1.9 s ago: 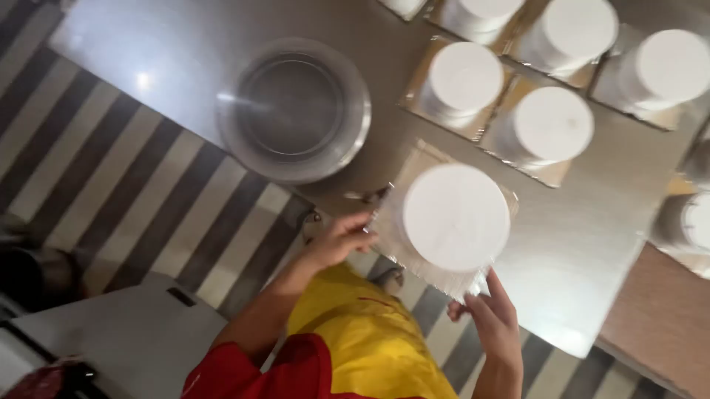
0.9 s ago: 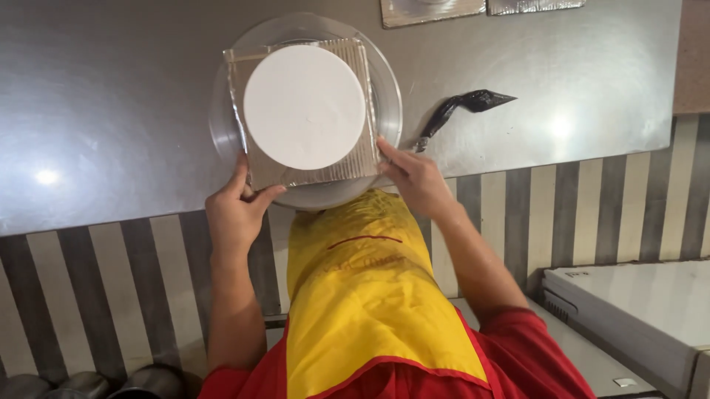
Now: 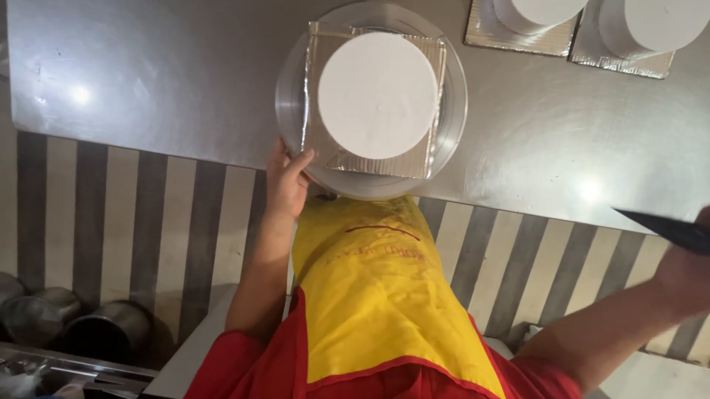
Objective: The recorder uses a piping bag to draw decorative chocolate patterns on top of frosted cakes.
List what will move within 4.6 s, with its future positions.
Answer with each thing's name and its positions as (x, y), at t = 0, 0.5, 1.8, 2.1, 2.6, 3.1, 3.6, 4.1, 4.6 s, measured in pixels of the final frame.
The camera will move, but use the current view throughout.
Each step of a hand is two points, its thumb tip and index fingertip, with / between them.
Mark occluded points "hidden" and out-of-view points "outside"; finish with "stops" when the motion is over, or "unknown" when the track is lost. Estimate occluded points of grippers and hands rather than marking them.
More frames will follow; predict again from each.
white frosted cake on foil board: (376, 96) (439, 111) (445, 123) (445, 125) (447, 128) (447, 132) (447, 138) stops
chocolate piping bag: (682, 232) (645, 214) (530, 179) (537, 178) (531, 184) (533, 189) (539, 187) stops
round metal cake turntable: (372, 101) (419, 120) (420, 130) (416, 131) (418, 134) (414, 137) (412, 139) (409, 138) (406, 138)
left hand: (310, 153)/(299, 128) (363, 169)/(356, 147) (362, 166)/(360, 141) (345, 161)/(340, 130) (346, 164)/(346, 137) (342, 165)/(344, 138) (345, 169)/(349, 147) (338, 164)/(342, 134) (325, 157)/(326, 130)
right hand: outside (657, 199)/(611, 219) (493, 153)/(489, 192) (504, 151)/(496, 187) (492, 158)/(493, 196) (495, 161)/(495, 199) (502, 155)/(498, 192) (506, 148)/(502, 190) (505, 150)/(504, 191)

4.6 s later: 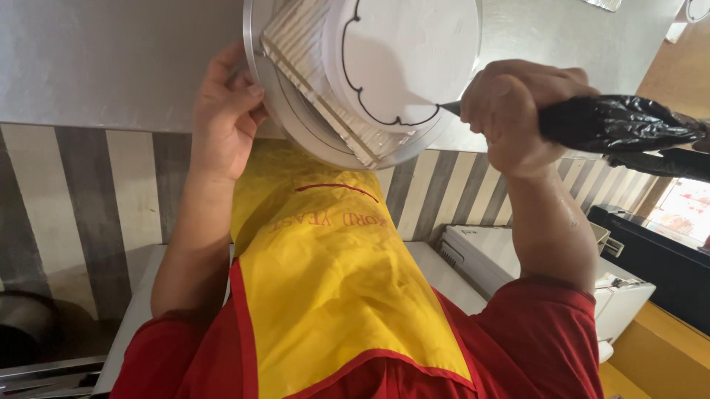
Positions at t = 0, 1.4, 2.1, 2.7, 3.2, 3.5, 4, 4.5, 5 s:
white frosted cake on foil board: (405, 58) (407, 52) (399, 47) (399, 46) (397, 44) (397, 46) (394, 49) (400, 52) (399, 51)
chocolate piping bag: (571, 121) (591, 131) (601, 105) (626, 96) (632, 103) (628, 84) (634, 99) (626, 99) (623, 90)
round metal cake turntable: (359, 58) (361, 50) (361, 45) (362, 45) (364, 44) (365, 45) (360, 47) (367, 49) (367, 48)
left hand: (254, 87)/(248, 45) (259, 84)/(257, 46) (271, 95)/(275, 67) (265, 102)/(270, 76) (233, 86)/(241, 44) (260, 97)/(268, 70) (237, 88)/(242, 47) (241, 90)/(243, 44) (250, 96)/(253, 52)
right hand: (513, 74)/(501, 127) (533, 90)/(514, 124) (563, 55)/(540, 108) (611, 31)/(568, 95) (616, 41)/(574, 97) (613, 21)/(572, 79) (625, 39)/(578, 94) (607, 40)/(566, 93) (606, 27)/(566, 84)

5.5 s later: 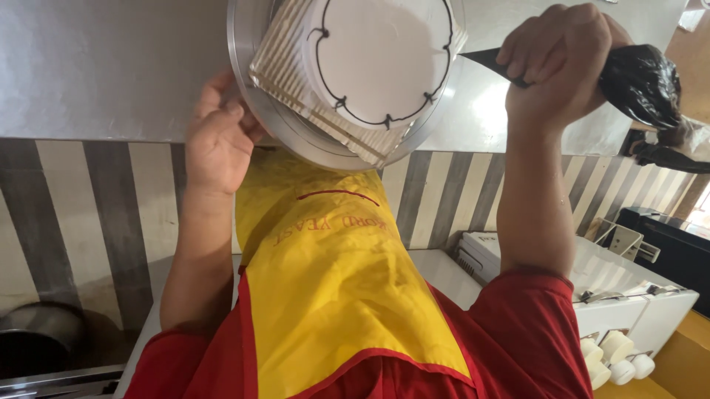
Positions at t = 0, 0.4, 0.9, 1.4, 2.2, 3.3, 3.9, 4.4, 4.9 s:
white frosted cake on foil board: (382, 59) (381, 57) (388, 61) (341, 21) outside (668, 203) (602, 118) (633, 100) (668, 86)
chocolate piping bag: (608, 75) (604, 85) (592, 78) (498, 87) (455, 90) stops
round metal cake turntable: (345, 58) (346, 57) (347, 59) (315, 36) (268, 37) stops
left hand: (230, 108)/(235, 66) (222, 103)/(225, 55) (233, 109)/(239, 68) (221, 100)/(200, 61) (182, 104)/(154, 86) (392, 184)/(391, 159) (395, 171)/(393, 157) (402, 163)/(399, 149) (389, 81)/(380, 62)
right hand: (595, 13)/(553, 68) (586, 29)/(552, 83) (574, 22)/(543, 74) (463, 72)/(469, 83) (330, 76)/(335, 42) (532, 230)/(542, 212) (486, 134)/(496, 138) (502, 110)/(509, 113) (522, 102)/(525, 94)

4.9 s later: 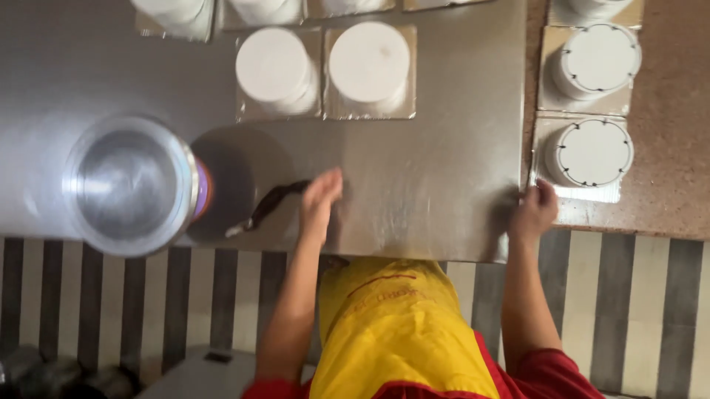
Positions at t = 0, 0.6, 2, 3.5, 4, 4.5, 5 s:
white frosted cake with brown smudge: (369, 67) (345, 92) (179, 179) (251, 179) stops
chocolate piping bag: (275, 196) (275, 196) (275, 196) (451, 227) (413, 196) (405, 196) (407, 199)
round metal cake turntable: (129, 185) (129, 185) (129, 185) (181, 191) (164, 194) (160, 196) (158, 197)
left hand: (338, 184)/(337, 171) (318, 139)/(314, 125) (188, 235)/(168, 205) (226, 226)/(238, 216) stops
right hand: (533, 189)/(534, 180) (397, 133)/(393, 105) (343, 198)/(347, 205) (475, 210)/(424, 234) (242, 200)/(258, 234) (229, 204)/(250, 236) (233, 207)/(253, 237)

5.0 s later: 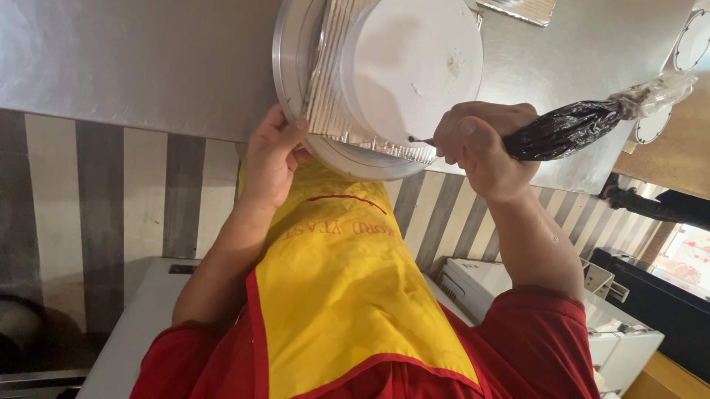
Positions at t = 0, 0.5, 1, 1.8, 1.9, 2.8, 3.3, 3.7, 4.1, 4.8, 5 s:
white frosted cake with brown smudge: (414, 70) (409, 72) (410, 74) (409, 74) (409, 75) (414, 75) (414, 76) (411, 79) (408, 80) (402, 79) (400, 78)
chocolate piping bag: (540, 134) (552, 132) (561, 132) (552, 129) (551, 135) (564, 126) (571, 121) (573, 122) (571, 131) (595, 140) (582, 132)
left hand: (300, 120)/(307, 111) (276, 115)/(282, 95) (269, 110)/(274, 86) (281, 119)/(288, 99) (285, 122)/(293, 106) (259, 107)/(268, 82) (261, 108)/(269, 84) (259, 108)/(267, 86) (258, 107)/(268, 86) (276, 108)/(286, 90) (273, 107)/(283, 93)
right hand: (472, 121)/(473, 164) (488, 114)/(486, 159) (499, 116)/(492, 155) (489, 109)/(478, 150) (486, 114)/(482, 156) (502, 99)/(488, 143) (512, 93)/(497, 137) (514, 94)/(499, 140) (511, 104)/(504, 149) (560, 106)/(538, 153) (541, 96)/(527, 147)

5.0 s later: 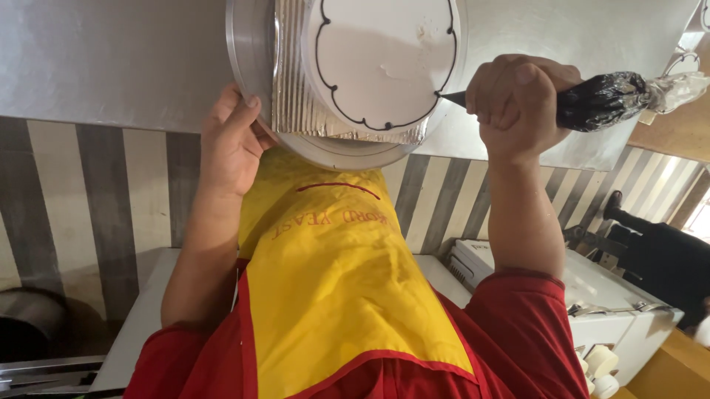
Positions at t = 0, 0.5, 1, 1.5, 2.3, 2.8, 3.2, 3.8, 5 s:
chocolate piping bag: (577, 104) (597, 98) (590, 110) (528, 145) (589, 115) (586, 117) (583, 109) (592, 107) (595, 121)
left hand: (251, 99)/(261, 83) (246, 107)/(262, 92) (223, 97)/(243, 72) (251, 100)/(260, 94) (247, 108)/(260, 100) (213, 98)/(236, 76) (237, 106)/(253, 92) (241, 110)/(255, 96) (208, 100)/(235, 70)
right hand: (530, 68)/(518, 124) (566, 53)/(537, 111) (555, 71)/(536, 121) (478, 118)/(470, 162) (560, 72)/(533, 128) (559, 78)/(533, 128) (550, 66)/(526, 121) (569, 62)/(539, 114) (572, 73)/(541, 122)

